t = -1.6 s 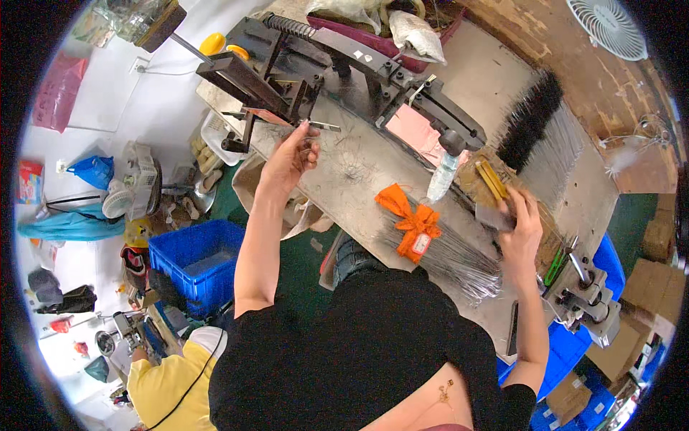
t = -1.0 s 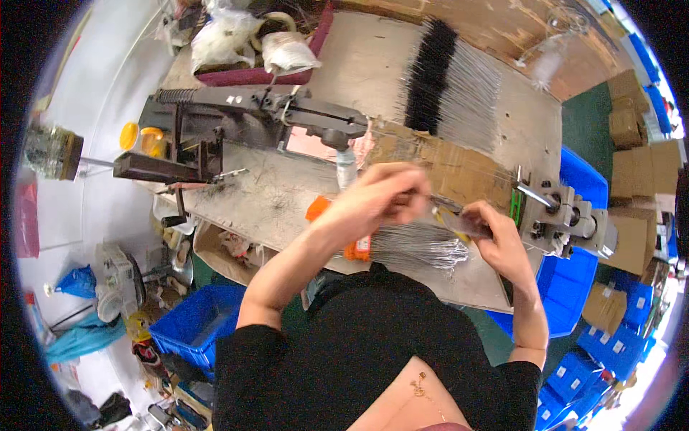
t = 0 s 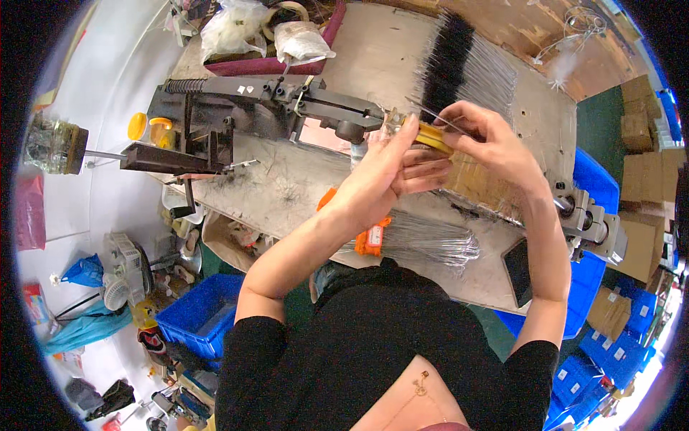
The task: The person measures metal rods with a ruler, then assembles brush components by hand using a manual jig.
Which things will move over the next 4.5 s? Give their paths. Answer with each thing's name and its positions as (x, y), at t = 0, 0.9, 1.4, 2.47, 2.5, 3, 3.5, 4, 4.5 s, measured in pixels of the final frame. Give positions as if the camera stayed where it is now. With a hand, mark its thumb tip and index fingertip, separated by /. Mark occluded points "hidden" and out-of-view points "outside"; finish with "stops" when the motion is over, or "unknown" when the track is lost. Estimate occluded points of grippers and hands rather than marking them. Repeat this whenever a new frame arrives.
flat metal ruler blade: (437, 116) (438, 136) (432, 136) (480, 251) (481, 257) (475, 241) (547, 270) (605, 237) (507, 130)
yellow bristle holder: (433, 138) (413, 130) (414, 130) (415, 133) (419, 133) (420, 152) stops
wire brush stem: hidden hidden hidden (455, 146) (455, 146) (455, 146) (455, 146) (467, 147) (463, 118)
wire brush stem: hidden hidden hidden hidden hidden hidden hidden (494, 209) (494, 146)
left hand: (405, 115)/(436, 133) (373, 106)/(421, 122) (375, 107)/(419, 121) (378, 109)/(423, 127) (382, 112)/(425, 128) (185, 204)/(189, 218) (274, 192)/(261, 175) (417, 202)/(448, 210) (476, 149)/(456, 150)
right hand: (449, 134)/(440, 125) (472, 149)/(463, 132) (466, 149)/(458, 132) (493, 250)/(496, 240) (489, 264)/(495, 257) (469, 242)/(483, 232) (534, 245)/(531, 243) (555, 191)/(551, 177) (511, 141)/(515, 141)

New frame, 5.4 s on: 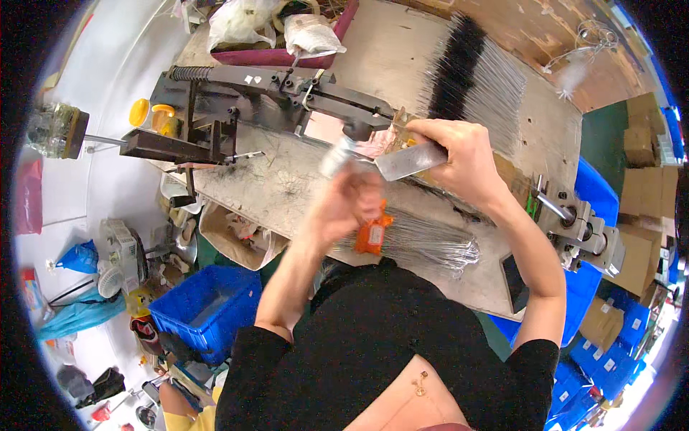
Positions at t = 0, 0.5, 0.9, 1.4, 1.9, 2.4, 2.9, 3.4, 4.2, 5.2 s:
flat metal ruler blade: (411, 161) (417, 148) (436, 180) (491, 227) (468, 122) (450, 119) (429, 129) (440, 134) (473, 247) (504, 244)
yellow bristle holder: (412, 141) (412, 141) (428, 152) (478, 227) (451, 122) (442, 139) (427, 136) (427, 134) (429, 137) (430, 165)
white thread-wrapped clamp lever: (338, 157) (370, 150) (367, 159) stops
left hand: (352, 161)/(374, 182) (389, 166)/(382, 159) (237, 157)/(250, 162) (405, 162)/(410, 175) (417, 128)/(425, 142) (416, 115)/(440, 137) (371, 100)/(424, 122) (383, 103)/(426, 119) (401, 121)/(432, 128) (335, 169)/(335, 159)
right hand: (422, 151)/(411, 126) (426, 148)/(414, 123) (447, 165)/(446, 145) (505, 241)/(500, 220) (486, 144)/(478, 115) (457, 135)/(451, 128) (464, 149)/(460, 131) (474, 150)/(469, 135) (483, 254)/(488, 237) (494, 233)/(487, 238)

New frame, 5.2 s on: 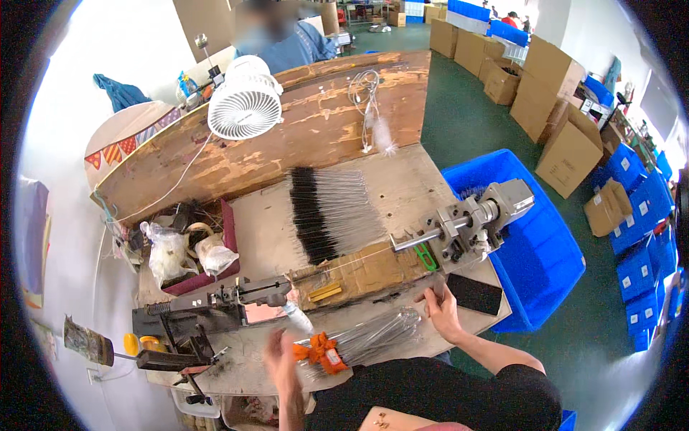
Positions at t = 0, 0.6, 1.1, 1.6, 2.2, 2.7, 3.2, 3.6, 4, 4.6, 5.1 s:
flat metal ruler blade: (438, 289) (347, 240) (367, 214) (404, 195) (307, 301) (300, 285) (359, 310) (367, 297) (403, 297) (313, 263) (305, 284)
yellow bristle holder: (325, 292) (325, 292) (325, 292) (325, 292) (325, 292) (325, 292) (325, 292) (347, 294) (380, 316) (313, 278) (296, 278)
wire brush stem: (344, 265) (343, 267) (347, 225) hidden hidden hidden hidden hidden hidden hidden hidden
wire brush stem: hidden hidden (347, 260) (360, 252) hidden hidden hidden hidden hidden hidden hidden
left hand: (284, 335)/(281, 328) (323, 319)/(346, 319) (342, 270)/(333, 277) (346, 255)/(337, 260) (312, 346)/(329, 355) (304, 300)/(315, 297) (220, 357)/(235, 358) (224, 359)/(233, 358) (344, 266)/(356, 274) (301, 285)/(322, 290) (268, 281)/(302, 270)
right hand: (423, 290)/(424, 297) (361, 250)/(355, 229) (379, 221)/(376, 216) (396, 216)/(378, 192) (313, 290)/(290, 281) (306, 288)/(294, 281) (362, 295)/(340, 290) (387, 291)/(370, 282) (422, 297)/(397, 294) (326, 268)/(320, 263) (335, 281)/(317, 276)

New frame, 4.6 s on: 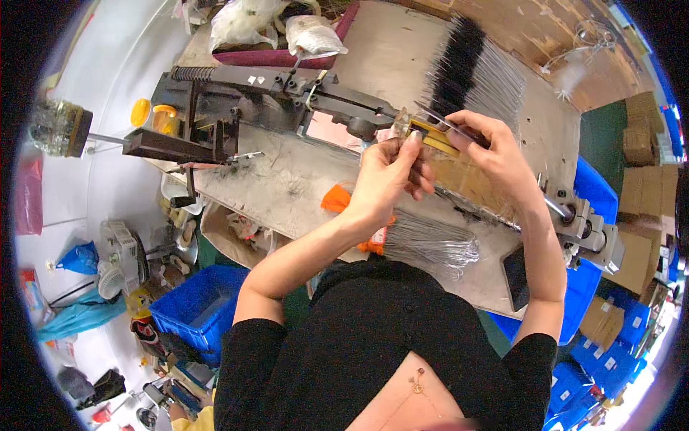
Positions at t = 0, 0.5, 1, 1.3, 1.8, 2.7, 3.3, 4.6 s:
flat metal ruler blade: (444, 121) (424, 138) (437, 134) (435, 131) (467, 121) (465, 129) (463, 254) (549, 265)
yellow bristle holder: (436, 139) (427, 125) (432, 132) (432, 136) (429, 131) (424, 129) (426, 132) (445, 145)
left hand: (417, 135)/(427, 156) (384, 103)/(431, 120) (398, 109)/(436, 123) (393, 107)/(433, 123) (392, 107)/(435, 120) (386, 107)/(429, 121) (381, 103)/(432, 123) (413, 162)/(426, 179)
right hand: (455, 140)/(449, 126) (460, 163)/(449, 143) (477, 153)/(466, 135) (474, 147)/(465, 130) (500, 144)/(492, 125) (493, 156)/(491, 132) (470, 262)/(482, 248) (537, 238)/(536, 235)

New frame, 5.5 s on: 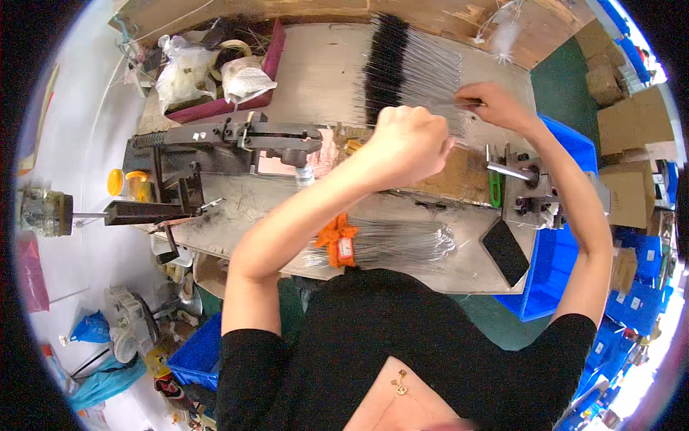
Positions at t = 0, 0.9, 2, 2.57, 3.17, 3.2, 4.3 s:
flat metal ruler blade: (463, 102) (353, 163) (403, 171) (461, 151) (382, 122) (382, 123) (362, 139)
yellow bristle holder: (354, 147) hidden (375, 157) (406, 149) (360, 145) (360, 145) (334, 144)
white thread-wrapped clamp lever: (305, 175) (257, 176) (306, 183) stops
left hand: (450, 140)/(428, 142) (253, 175)/(292, 188) (221, 207)/(232, 209) (367, 142)/(383, 152) (351, 133)/(380, 142) (348, 130)/(380, 137) (316, 131)/(359, 130)
right hand: (471, 112)/(463, 105) (360, 160)/(342, 138) (425, 174)/(417, 152) (469, 177)/(449, 147) (396, 135)/(385, 125) (397, 135)/(385, 125) (405, 145)/(388, 131)

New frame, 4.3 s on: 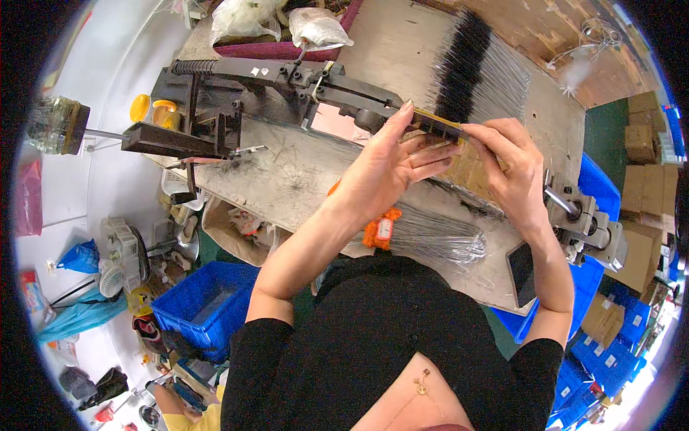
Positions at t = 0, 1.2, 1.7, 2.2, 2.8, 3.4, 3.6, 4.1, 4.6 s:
flat metal ruler blade: (441, 126) (449, 127) (440, 129) (457, 128) (480, 121) (483, 245) (468, 281) (511, 272) (541, 273)
yellow bristle holder: (437, 124) (433, 125) (433, 120) (434, 122) (437, 124) (435, 128) (432, 140) stops
white thread-wrapped clamp lever: (381, 155) (381, 155) (381, 155) (381, 155) (381, 155) (381, 155) (381, 155) (381, 155) (393, 162)
black bristle feeder crank handle: (183, 197) (183, 197) (183, 197) (183, 197) (183, 197) (183, 197) (183, 197) (163, 201) (188, 199)
left hand: (402, 103)/(440, 116) (399, 102)/(439, 115) (391, 98)/(440, 114) (393, 98)/(437, 111) (392, 97)/(437, 112) (389, 95)/(436, 117) (412, 135)/(440, 139) (171, 194)/(177, 200) (397, 168)/(395, 167)
right hand: (481, 147)/(471, 127) (492, 147)/(481, 129) (482, 152)/(472, 131) (497, 148)/(487, 127) (500, 157)/(503, 127) (500, 243)/(501, 223) (478, 288)/(481, 277) (508, 281)/(508, 260) (558, 273)/(554, 258)

